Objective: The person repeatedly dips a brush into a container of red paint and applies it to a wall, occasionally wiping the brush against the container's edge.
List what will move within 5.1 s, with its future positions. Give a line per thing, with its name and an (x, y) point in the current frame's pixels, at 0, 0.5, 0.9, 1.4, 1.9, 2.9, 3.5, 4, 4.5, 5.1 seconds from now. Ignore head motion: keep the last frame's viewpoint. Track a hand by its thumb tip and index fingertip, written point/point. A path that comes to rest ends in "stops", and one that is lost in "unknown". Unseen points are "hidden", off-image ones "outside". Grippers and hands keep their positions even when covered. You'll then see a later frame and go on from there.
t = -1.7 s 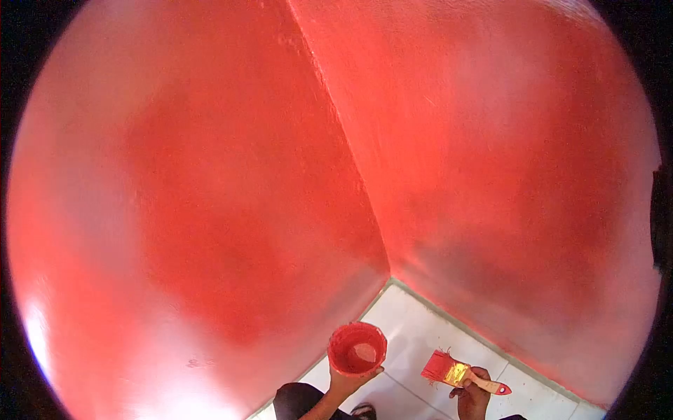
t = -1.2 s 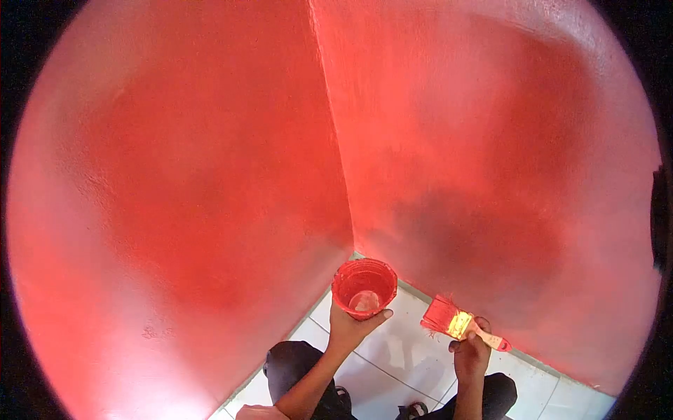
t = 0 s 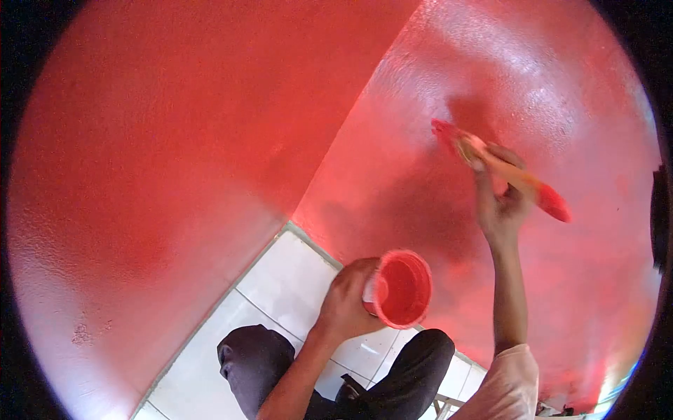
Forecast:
small red paint cup: (399, 289) (404, 307) (409, 318) (412, 324) (413, 328) (406, 337) (408, 338) (404, 346) (399, 352) (400, 355)
wooden paintbrush with red tip: (492, 164) (332, 213) (365, 155) (348, 216) (351, 219) (325, 180) (321, 181) (319, 172) (326, 184) (311, 217)
left hand: (397, 313)/(384, 257) (399, 342)/(398, 266) (400, 356)/(405, 280) (402, 357)/(406, 286) (403, 363)/(410, 290) (393, 370)/(407, 293) (395, 377)/(407, 297) (389, 379)/(404, 303) (380, 388)/(399, 306) (380, 389)/(398, 307)
right hand: (472, 164)/(482, 144) (341, 215)/(326, 208) (370, 161)/(355, 146) (354, 209)/(345, 202) (354, 228)/(343, 218) (335, 181)/(326, 175) (328, 186)/(319, 178) (330, 174)/(316, 163) (331, 189)/(318, 178) (314, 220)/(308, 212)

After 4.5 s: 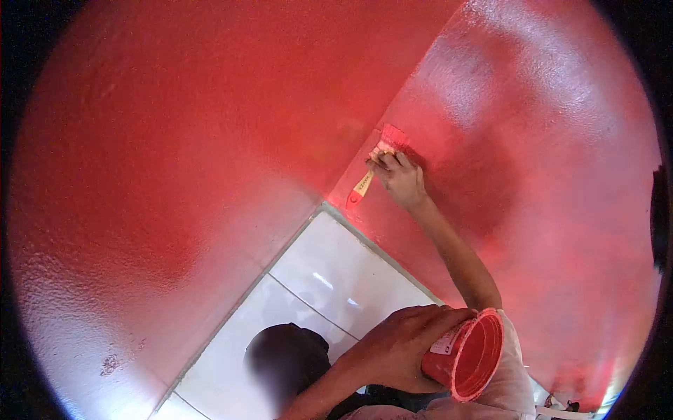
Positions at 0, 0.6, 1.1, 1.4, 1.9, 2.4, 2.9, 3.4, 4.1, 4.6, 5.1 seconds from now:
small red paint cup: (467, 354) (468, 358) (472, 354) (475, 347) (473, 346) (472, 359) (474, 364) (469, 369) (469, 369) (469, 369) (472, 363)
wooden paintbrush with red tip: (375, 166) (354, 199) (368, 171) (388, 149) (432, 97) (394, 136) (384, 149) (402, 136) (349, 192) (394, 148) (449, 116)
left hand: (443, 390)/(471, 307) (444, 392)/(470, 309) (445, 383)/(476, 307) (451, 378)/(477, 301) (450, 377)/(475, 298) (447, 396)/(475, 313) (445, 402)/(478, 319) (445, 405)/(473, 318) (444, 404)/(476, 316) (435, 408)/(474, 323) (445, 399)/(480, 316)
right hand: (381, 171)/(367, 159) (357, 203)/(351, 195) (371, 177)/(367, 162) (390, 152)/(385, 134) (437, 98)/(428, 78) (399, 139)/(389, 129) (392, 152)/(382, 140) (395, 145)/(387, 126) (360, 187)/(349, 178) (397, 149)/(395, 136) (445, 112)/(442, 94)

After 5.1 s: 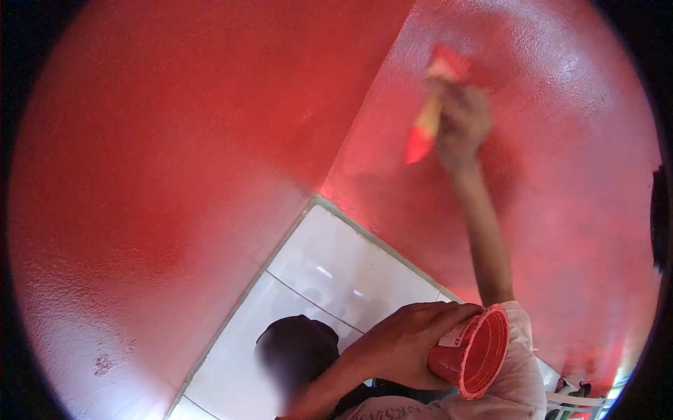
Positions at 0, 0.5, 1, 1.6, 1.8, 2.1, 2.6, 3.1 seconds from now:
small red paint cup: (472, 351) (468, 354) (460, 367) (455, 360) (443, 314) (430, 271) (461, 295) (461, 304)
wooden paintbrush with red tip: (434, 103) (485, 90) (373, 201) (371, 260) (414, 274) (498, 298) (526, 307) (515, 308)
left hand: (447, 388)/(477, 303) (441, 394)/(475, 309) (428, 395)/(468, 319) (431, 391)/(465, 320) (433, 351)/(449, 279) (434, 306)/(427, 243) (463, 318)/(453, 269) (465, 324)/(456, 281)
right hand: (430, 99)/(427, 81) (464, 75)/(465, 71) (375, 198)/(371, 195) (375, 265)/(367, 260) (411, 271)/(406, 266) (488, 298)/(495, 286) (514, 311)/(527, 294) (500, 313)/(508, 299)

